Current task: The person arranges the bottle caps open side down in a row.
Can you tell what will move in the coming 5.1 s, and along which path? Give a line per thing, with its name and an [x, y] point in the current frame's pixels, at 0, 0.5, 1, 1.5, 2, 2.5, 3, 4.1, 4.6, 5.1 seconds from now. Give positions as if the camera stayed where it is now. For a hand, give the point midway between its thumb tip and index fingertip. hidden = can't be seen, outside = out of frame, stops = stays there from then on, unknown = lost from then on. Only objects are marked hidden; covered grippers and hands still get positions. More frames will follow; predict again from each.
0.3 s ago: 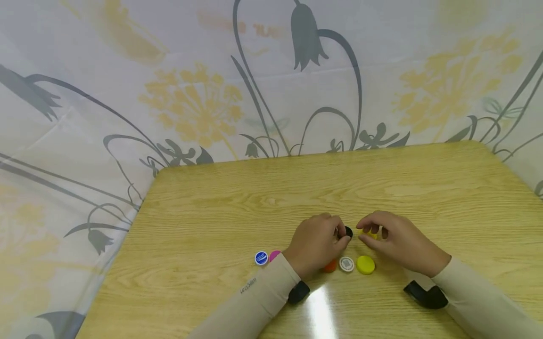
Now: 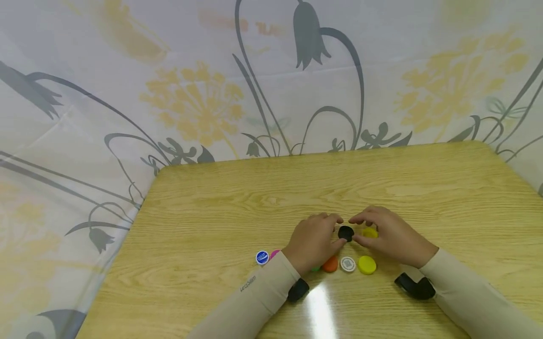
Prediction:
black bottle cap: [346, 233] [347, 235] [344, 227] [344, 221] [346, 215] [347, 219] [350, 219] [354, 218] [359, 224] [363, 231]
left hand: [346, 230] [344, 235] [346, 226] [346, 218] [349, 215] [350, 223] [353, 223] [356, 220] [360, 226] [363, 231]
right hand: [353, 231] [350, 236] [346, 231] [347, 225] [349, 216] [350, 216] [351, 217] [357, 218] [361, 224] [365, 231]

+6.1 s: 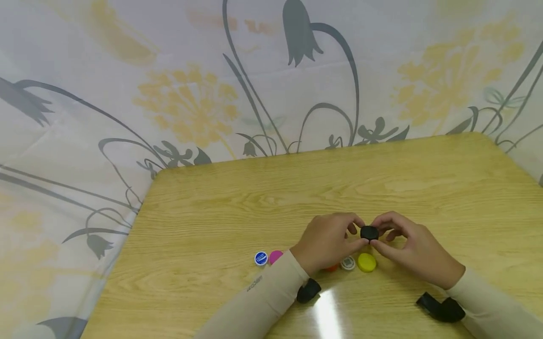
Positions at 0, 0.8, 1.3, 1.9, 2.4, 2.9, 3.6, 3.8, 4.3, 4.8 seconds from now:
black bottle cap: [369, 233] [381, 248] [385, 254] [385, 259] stops
left hand: [367, 234] [379, 250] [383, 257] [383, 262] [383, 260] [382, 255] [361, 233] stops
right hand: [371, 234] [384, 249] [387, 254] [386, 260] [385, 261] [389, 257] [374, 229] [371, 232] [370, 234] [369, 235]

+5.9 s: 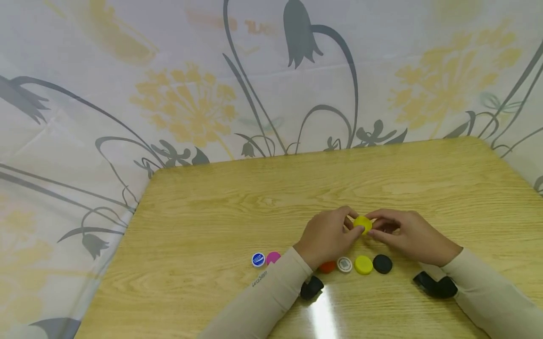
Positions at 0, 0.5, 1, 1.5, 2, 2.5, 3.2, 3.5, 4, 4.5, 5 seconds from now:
yellow bottle cap: [362, 224] [362, 224] [363, 226] [363, 227] [363, 226] [365, 222] [365, 221] [375, 229] [394, 246] [407, 260] [405, 262]
left hand: [363, 223] [364, 222] [363, 224] [361, 228] [361, 228] [363, 221] [365, 222] [372, 229] [390, 247] [404, 260] [401, 264]
right hand: [367, 225] [368, 222] [369, 222] [366, 224] [367, 224] [367, 222] [369, 222] [377, 229] [397, 245] [410, 259] [407, 261]

